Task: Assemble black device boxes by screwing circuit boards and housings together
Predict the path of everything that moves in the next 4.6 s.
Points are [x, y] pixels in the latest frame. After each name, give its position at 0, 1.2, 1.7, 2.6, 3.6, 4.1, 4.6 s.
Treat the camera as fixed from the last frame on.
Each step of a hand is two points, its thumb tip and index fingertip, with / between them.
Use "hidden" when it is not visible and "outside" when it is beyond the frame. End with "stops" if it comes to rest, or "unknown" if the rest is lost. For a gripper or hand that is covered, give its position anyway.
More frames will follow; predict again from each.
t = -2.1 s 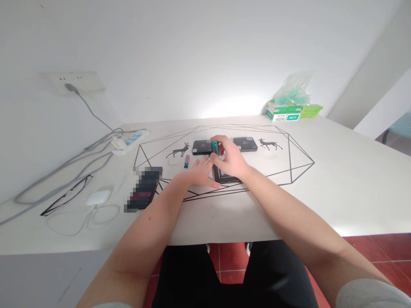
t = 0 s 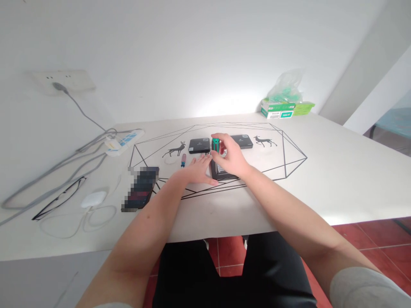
right hand: [215, 152]/[212, 138] [215, 152]/[212, 140] [213, 155]/[208, 142] [221, 142]/[214, 139] [211, 147]/[214, 141] [218, 143]/[215, 140] [218, 143]/[214, 139]

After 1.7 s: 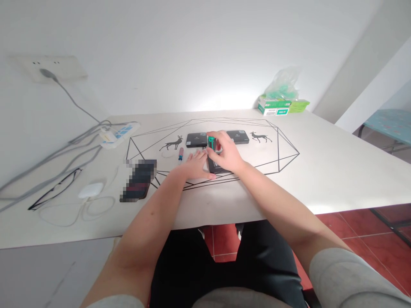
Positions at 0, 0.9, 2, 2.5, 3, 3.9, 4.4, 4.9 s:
right hand: [210, 149]/[206, 137] [218, 136]/[211, 133] [208, 141]/[211, 136] [215, 137]/[212, 135] [215, 137]/[211, 134] [210, 142]/[213, 137] [215, 139]/[210, 136] [211, 141]/[209, 137]

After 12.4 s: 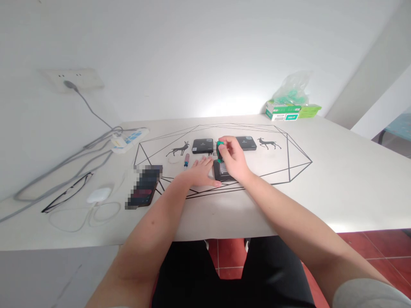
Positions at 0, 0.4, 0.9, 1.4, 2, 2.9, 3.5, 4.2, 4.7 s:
green and black screwdriver: [220, 151] [220, 151] [220, 151] [218, 152] [217, 153] [218, 153] [221, 151] [240, 137] [238, 136]
right hand: [220, 145]/[219, 142] [218, 146]/[219, 143] [217, 147]/[219, 143] [216, 149]/[217, 144] [219, 148]/[214, 147] [218, 148]/[216, 146] [216, 148]/[222, 145] [238, 136]/[243, 129] [235, 138]/[239, 129]

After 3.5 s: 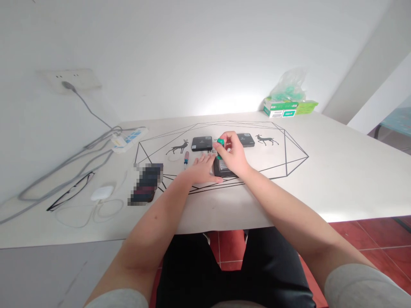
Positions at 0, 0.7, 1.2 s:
green and black screwdriver: [220, 148] [238, 134] [236, 134]
right hand: [215, 145]/[220, 142] [235, 134]/[241, 126] [233, 135]/[237, 127]

